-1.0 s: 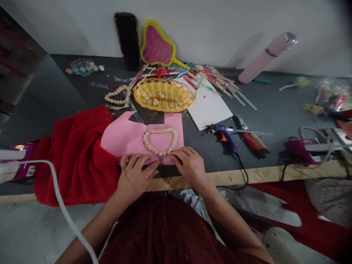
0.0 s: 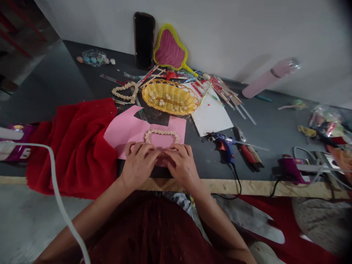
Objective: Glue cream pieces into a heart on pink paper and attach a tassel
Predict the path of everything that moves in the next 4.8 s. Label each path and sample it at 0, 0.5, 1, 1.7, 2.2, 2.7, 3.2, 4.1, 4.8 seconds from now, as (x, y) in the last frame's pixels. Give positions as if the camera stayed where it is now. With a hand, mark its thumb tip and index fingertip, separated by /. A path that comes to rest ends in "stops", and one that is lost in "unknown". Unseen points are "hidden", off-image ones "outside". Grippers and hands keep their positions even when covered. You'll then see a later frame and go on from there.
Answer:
left hand: (155, 157)/(160, 152) (156, 155)/(161, 152) (152, 159)/(155, 157) (156, 156)/(160, 153) (157, 156)/(160, 154) (158, 155)/(162, 151) (157, 155)/(162, 151) stops
right hand: (168, 158)/(164, 152) (168, 156)/(163, 152) (164, 156)/(161, 154) (166, 156)/(162, 153) (165, 156)/(162, 153) (165, 157)/(162, 153) (164, 157)/(162, 152) (188, 109)/(181, 108) unknown

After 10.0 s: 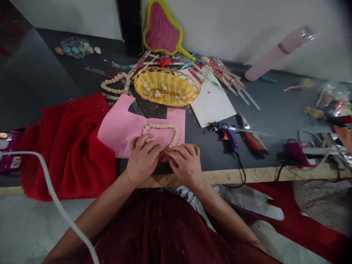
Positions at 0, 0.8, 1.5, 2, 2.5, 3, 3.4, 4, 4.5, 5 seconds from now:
small cream piece: (167, 153) (171, 157) (171, 159) (171, 158) (171, 156) (168, 155) hidden hidden hidden hidden

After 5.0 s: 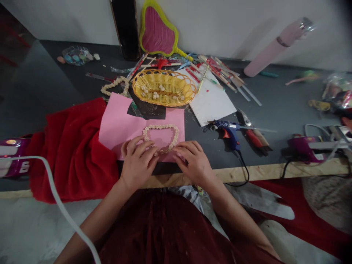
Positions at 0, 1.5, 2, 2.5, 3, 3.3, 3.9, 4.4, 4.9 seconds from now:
small cream piece: hidden hidden (184, 147) (187, 156) (184, 157) (181, 157) (180, 158) (173, 156) (157, 152)
left hand: (156, 156)/(159, 151) (151, 92)/(151, 93) (163, 144)/(166, 146) (163, 144)/(164, 146) (159, 157)/(161, 153) (161, 156)/(164, 154) (161, 157)/(165, 151) (151, 158)/(154, 154) (148, 158)/(151, 155)
right hand: (176, 157)/(172, 151) (174, 97)/(171, 97) (187, 150)/(183, 148) (190, 160)/(186, 156) (187, 160)/(183, 158) (183, 159)/(179, 158) (183, 160)/(179, 157) (176, 157)/(172, 157) (160, 154)/(158, 152)

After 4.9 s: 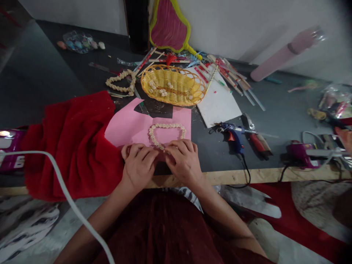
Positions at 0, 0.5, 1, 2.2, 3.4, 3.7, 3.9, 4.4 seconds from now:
left hand: (154, 156)/(158, 154) (155, 157)/(159, 155) (157, 157)/(160, 155) (166, 148)/(169, 146) (165, 149)/(172, 145) (161, 157)/(162, 152) (155, 169)/(157, 160) (157, 177)/(160, 163)
right hand: (167, 153)/(165, 151) (172, 155)/(169, 149) (171, 155)/(168, 151) (177, 154)/(175, 147) (173, 153)/(170, 148) (178, 154)/(176, 145) (190, 159)/(187, 153) (191, 167)/(187, 160)

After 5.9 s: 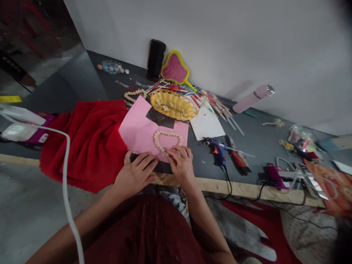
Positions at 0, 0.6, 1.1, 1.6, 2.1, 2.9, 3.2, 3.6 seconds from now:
small cream piece: hidden hidden hidden hidden hidden (166, 104) (166, 149) (164, 152)
left hand: (157, 174)/(159, 162) (156, 174)/(158, 162) (156, 174)/(158, 162) (155, 170)/(159, 158) (150, 144)/(155, 136) (153, 158)/(157, 152) (155, 164)/(158, 159) (154, 166)/(157, 160)
right hand: (170, 156)/(168, 153) (165, 155)/(165, 151) (165, 154)/(165, 152) (163, 144)/(161, 140) (181, 106)/(176, 105) (167, 106)/(166, 107) (168, 149)/(168, 150) (167, 152)/(166, 151)

